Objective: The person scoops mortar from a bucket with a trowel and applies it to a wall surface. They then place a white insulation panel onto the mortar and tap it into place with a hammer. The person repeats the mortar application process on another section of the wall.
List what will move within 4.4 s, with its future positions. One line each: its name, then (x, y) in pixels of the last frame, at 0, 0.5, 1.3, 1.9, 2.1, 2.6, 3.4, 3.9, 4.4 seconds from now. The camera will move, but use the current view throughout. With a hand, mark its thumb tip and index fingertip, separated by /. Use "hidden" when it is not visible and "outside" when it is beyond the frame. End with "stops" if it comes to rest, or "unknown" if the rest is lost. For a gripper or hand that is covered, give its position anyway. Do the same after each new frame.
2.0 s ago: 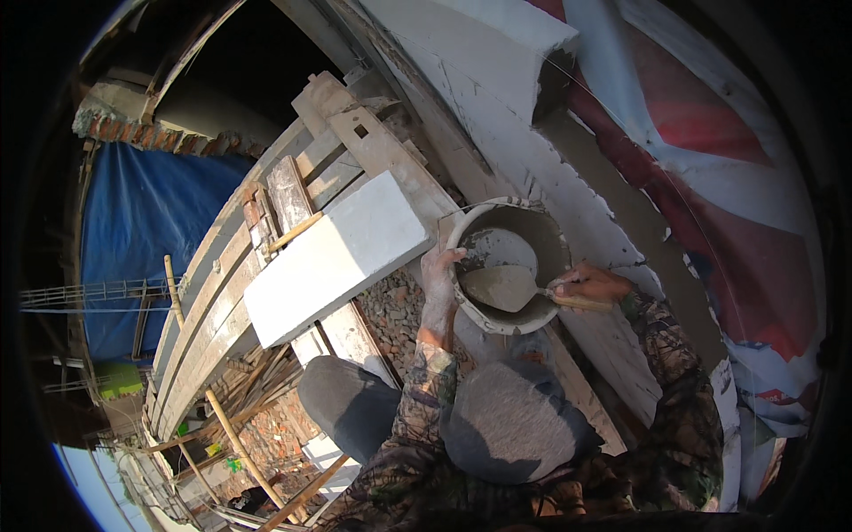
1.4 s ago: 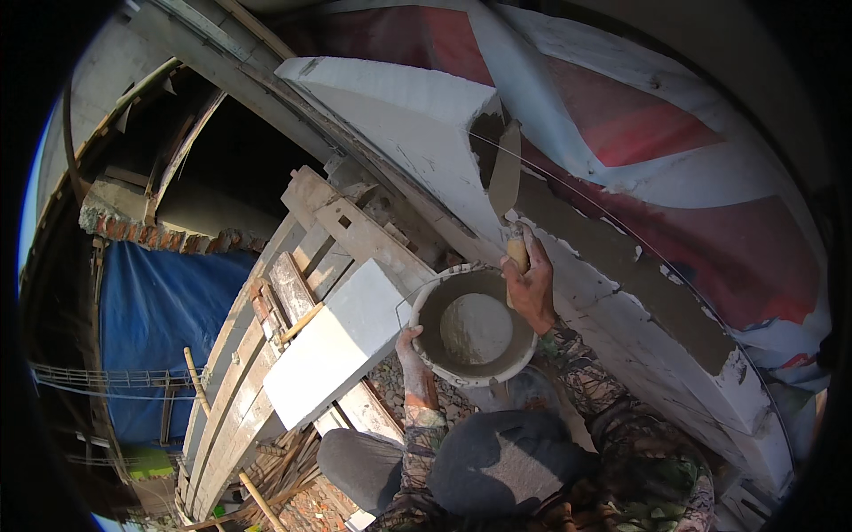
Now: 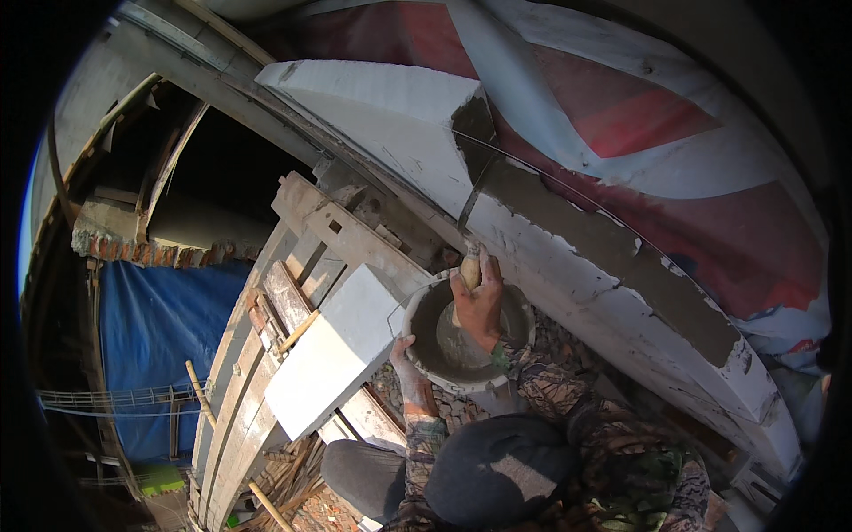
mortar bucket: (469, 332) (479, 325) (396, 397) (360, 469) (360, 464) (328, 473) stops
wooden-handled trowel: (469, 229) (493, 320) (409, 393) (330, 448) stops
left hand: (409, 338)/(414, 326) (437, 338)/(440, 339) (395, 433)/(402, 435) (385, 486)/(393, 483) (384, 489)/(396, 488) (297, 484)/(294, 488) (273, 402)/(288, 407) (275, 401)/(294, 400) (247, 395)/(265, 397)
right hand: (452, 269)/(473, 238) (536, 339)/(519, 311) (430, 388)/(412, 382) (379, 295)/(374, 283) (389, 268)/(388, 258) (384, 269)/(398, 268) (372, 257)/(391, 255) (376, 261)/(399, 259) (384, 260)/(394, 265)

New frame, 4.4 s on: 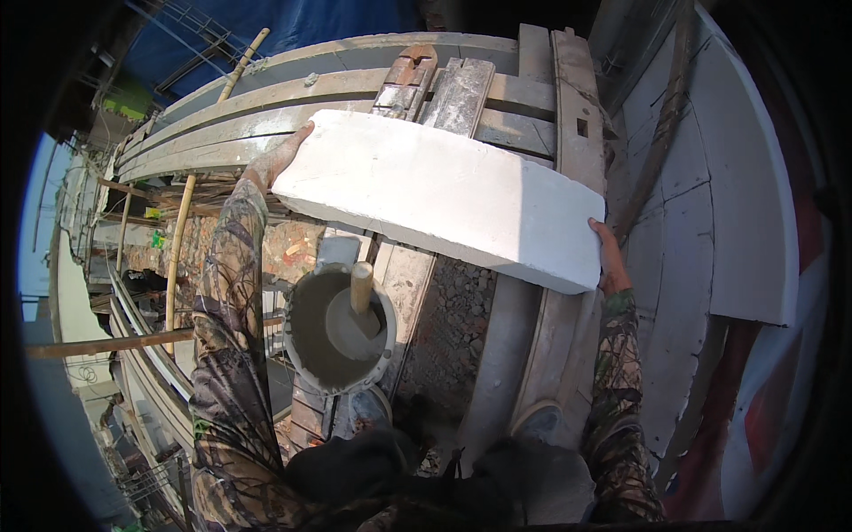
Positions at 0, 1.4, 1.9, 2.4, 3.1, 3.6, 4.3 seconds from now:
large white panel block: (442, 196) (637, 458) (659, 488) (695, 474) (687, 456) (682, 441) (686, 427)
left hand: (314, 122)/(323, 141) (699, 267)/(658, 260) (744, 377)/(718, 373) (777, 335)/(758, 320) (740, 315)/(736, 313) (699, 380)/(693, 337) (706, 364)/(697, 322)
right hand: (598, 217)/(583, 220) outside outside outside outside outside outside

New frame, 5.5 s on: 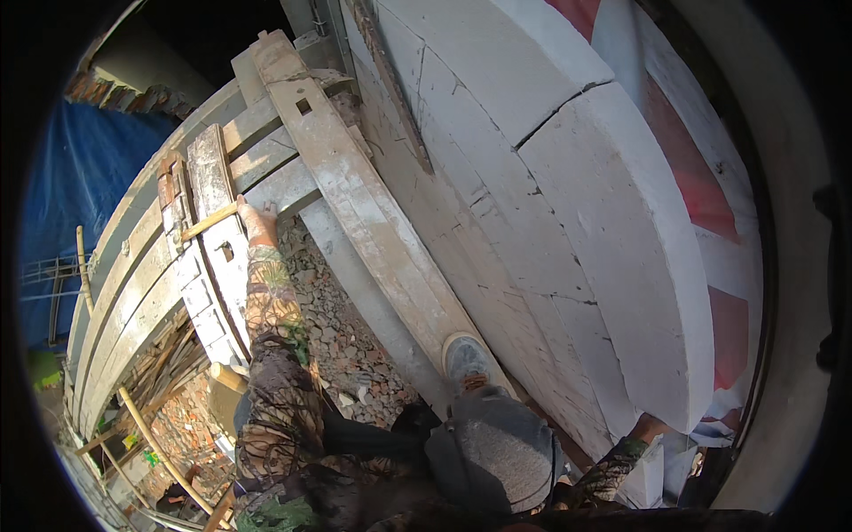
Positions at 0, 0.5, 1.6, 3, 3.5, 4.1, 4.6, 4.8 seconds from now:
wooden-handled hammer: (205, 223) (195, 224) (581, 406) (608, 407) (603, 387) (594, 379) (606, 454) (619, 468)
left hand: (238, 191)/(251, 200) (214, 184)/(225, 187) (556, 296)/(524, 253) (593, 310)/(554, 240) (594, 311)/(556, 243) (592, 308)/(562, 243) (596, 286)/(550, 212) (593, 288)/(548, 213)
right hand: (683, 398)/(675, 384) (660, 429)/(645, 427) (558, 412)/(572, 409) (598, 414)/(609, 414) (594, 391)/(606, 392) (580, 388)/(586, 391) (601, 454)/(593, 453) (635, 458)/(626, 455)

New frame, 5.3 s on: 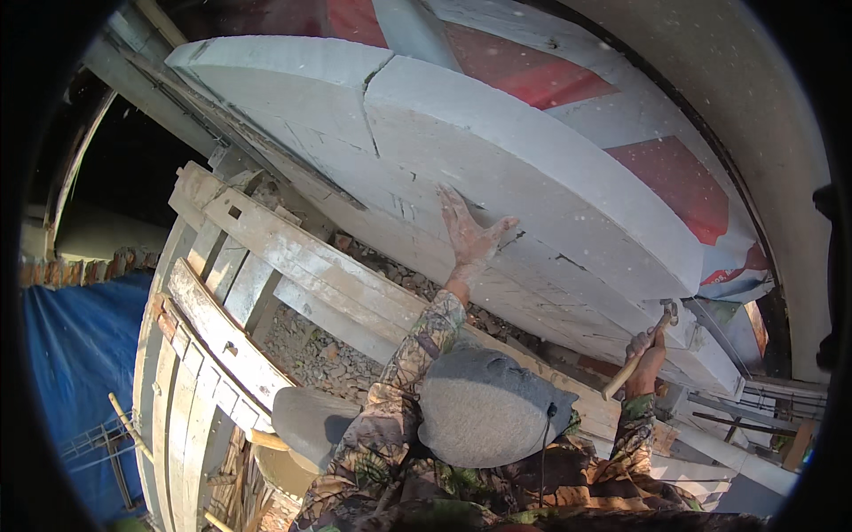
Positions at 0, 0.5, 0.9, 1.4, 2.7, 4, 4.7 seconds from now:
wooden-handled hammer: (642, 348) (646, 346) (596, 351) (442, 218) (638, 340) (668, 218) outside
left hand: (519, 221)/(442, 187) (520, 219)/(450, 186) (411, 175)/(353, 138) (390, 133)/(423, 67) (396, 134)/(414, 61) (494, 167)/(495, 110) (400, 288)/(386, 255)
right hand: (665, 330)/(655, 333) (666, 316)/(655, 324) (587, 355)/(594, 353) (451, 239)/(453, 219) (660, 324)/(649, 327) (672, 240)/(675, 248) (444, 13)/(459, 19)

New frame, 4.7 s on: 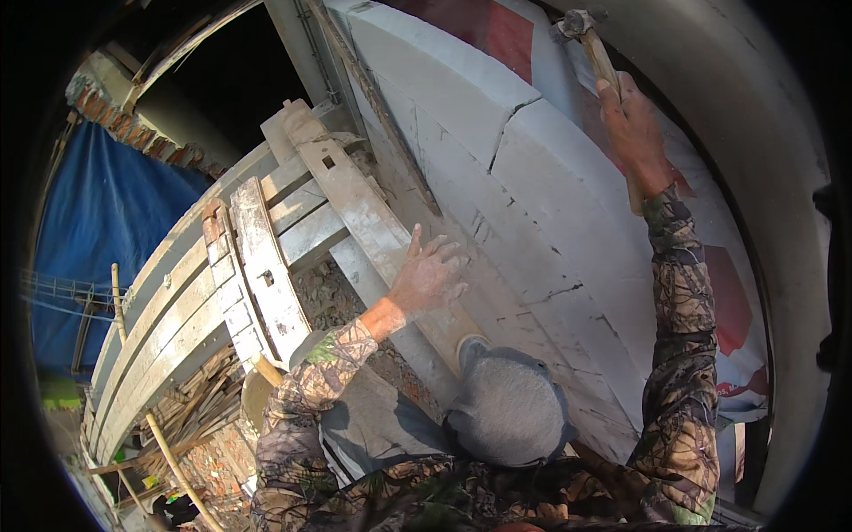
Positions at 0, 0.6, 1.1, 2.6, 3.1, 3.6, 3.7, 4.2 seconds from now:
wooden-handled hammer: (600, 66) (494, 226) (511, 231) (572, 340) (593, 331) (721, 342) (718, 340) (682, 257)
left hand: (464, 288)/(464, 256) (439, 309)/(436, 273) (411, 293)/(401, 261) (570, 221)/(601, 179) (571, 222)/(596, 178) (576, 224)/(595, 176) (576, 224)/(594, 176) (524, 266)/(539, 224)
right hand: (598, 89)/(603, 96) (512, 246)/(522, 239) (519, 248)/(528, 240) (572, 365)/(580, 339) (583, 362)/(594, 341) (708, 370)/(711, 370) (708, 367)/(706, 371) (682, 291)/(689, 273)

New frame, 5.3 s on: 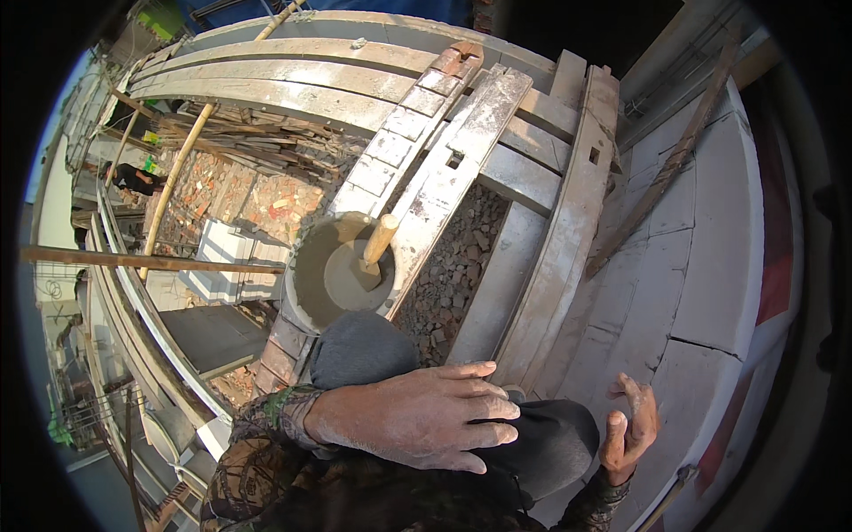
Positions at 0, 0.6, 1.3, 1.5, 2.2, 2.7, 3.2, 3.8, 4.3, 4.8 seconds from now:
mortar bucket: (343, 270) (343, 270) (343, 270) (389, 258) (559, 235) (553, 246) (543, 404) outside hidden hidden
left hand: (475, 470)/(509, 427) (439, 346)/(412, 341) (314, 340)/(305, 350) (292, 472)/(293, 474) outside outside outside outside outside outside
right hand: (607, 410)/(620, 378) (403, 294)/(386, 275) (385, 265)/(379, 258) (446, 233)/(438, 226) (579, 170)/(573, 149) (580, 154)/(613, 160) (398, 238)/(490, 269) (115, 466)/(189, 520) unknown

